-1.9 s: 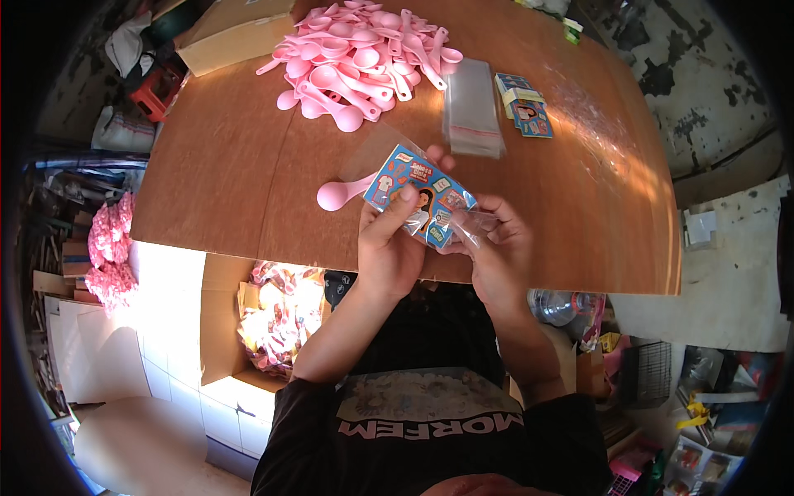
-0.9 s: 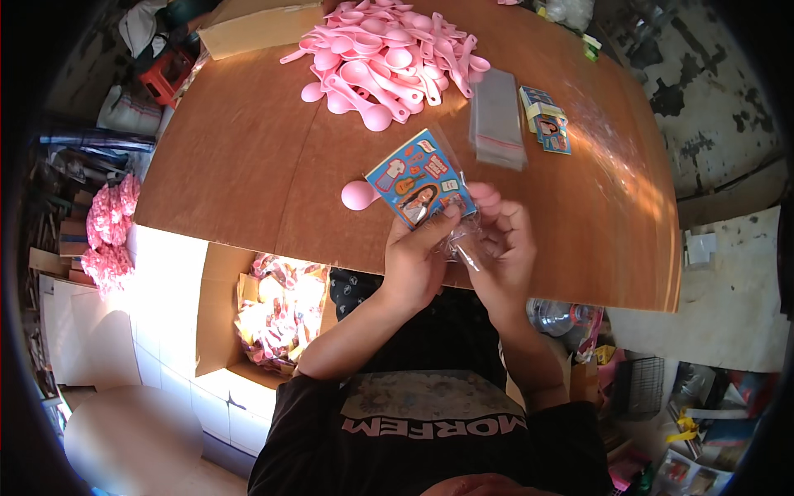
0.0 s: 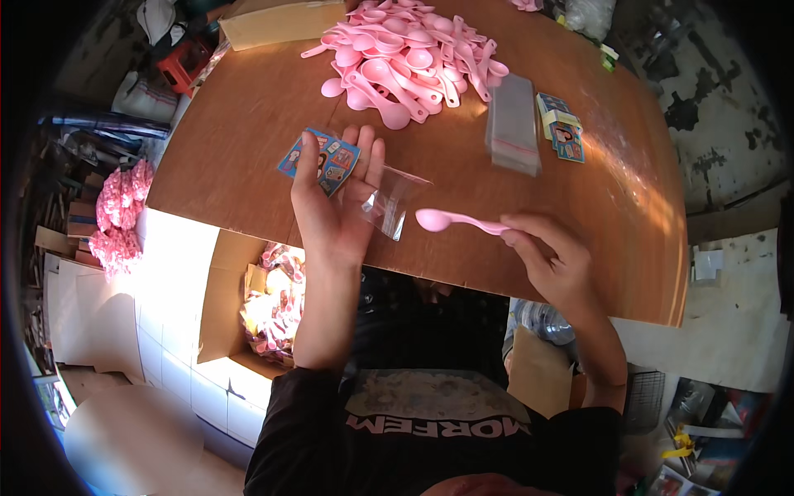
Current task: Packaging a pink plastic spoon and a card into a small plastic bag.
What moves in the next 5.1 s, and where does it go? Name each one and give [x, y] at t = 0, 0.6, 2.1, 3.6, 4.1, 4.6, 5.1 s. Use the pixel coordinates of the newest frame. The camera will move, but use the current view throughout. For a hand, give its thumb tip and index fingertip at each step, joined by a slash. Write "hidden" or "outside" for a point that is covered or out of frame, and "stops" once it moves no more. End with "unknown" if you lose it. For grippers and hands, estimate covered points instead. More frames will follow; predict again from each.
pink plastic spoon: [464, 221] [501, 227] [540, 256] [508, 214] [504, 208] [523, 197] [533, 194]
blue illustrated card with yellow back: [320, 161] [431, 168] [519, 295] [511, 241] [507, 234] [517, 225] [516, 210]
clear plastic bag: [370, 190] [467, 208] [546, 254] [534, 211] [530, 205] [536, 200] [525, 193]
left hand: [306, 138]/[335, 133] [433, 144]/[457, 153] [548, 218]/[557, 196] [508, 190]/[505, 159] [512, 184]/[507, 143] [528, 173]/[522, 150] [521, 209]/[500, 114]
right hand: [498, 236]/[497, 222] [529, 269]/[542, 262] [583, 217]/[594, 196] [710, 164]/[694, 142] [675, 157]/[662, 145] [614, 178]/[613, 152] [555, 178]/[550, 165]

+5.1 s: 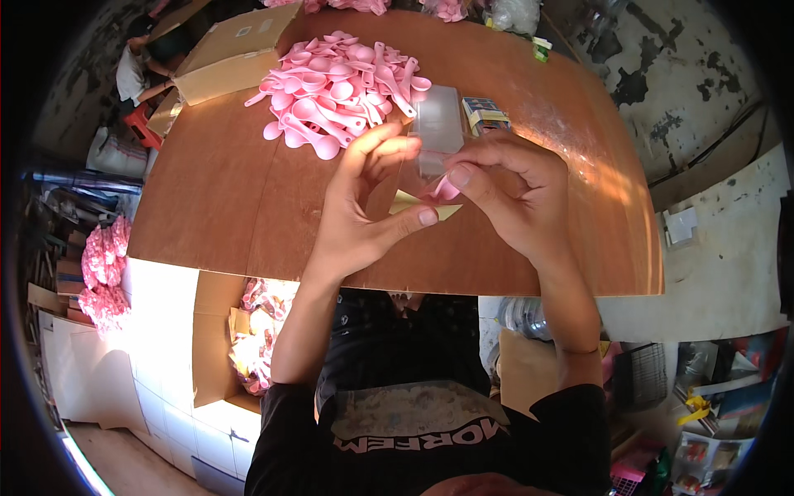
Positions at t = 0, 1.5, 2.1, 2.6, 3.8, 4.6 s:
pink plastic spoon: [443, 190] [424, 204] [401, 231] hidden hidden hidden
blue illustrated card with yellow back: [424, 207] [411, 244] [396, 272] hidden hidden hidden
clear plastic bag: [429, 190] [414, 224] [396, 250] hidden hidden hidden
left hand: [431, 205]/[398, 125] [377, 193]/[391, 181] [383, 245]/[376, 205] [286, 338]/[278, 316] [347, 424]/[379, 399] [444, 195]/[437, 156]
right hand: [453, 168]/[448, 159] [453, 196]/[439, 188] [422, 248]/[415, 212] [458, 244]/[446, 228] [465, 143]/[467, 143] [477, 161]/[480, 155]

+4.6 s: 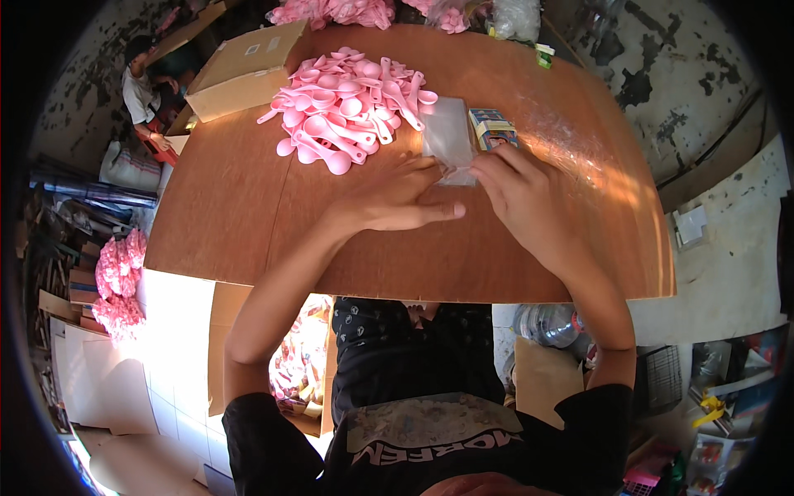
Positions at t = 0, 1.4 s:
clear plastic bag: [450, 146] [331, 194]
blue illustrated card: [501, 141] [518, 165]
left hand: [453, 207]/[446, 169] [360, 193]/[362, 173]
right hand: [484, 173]/[486, 167] [541, 177]/[539, 169]

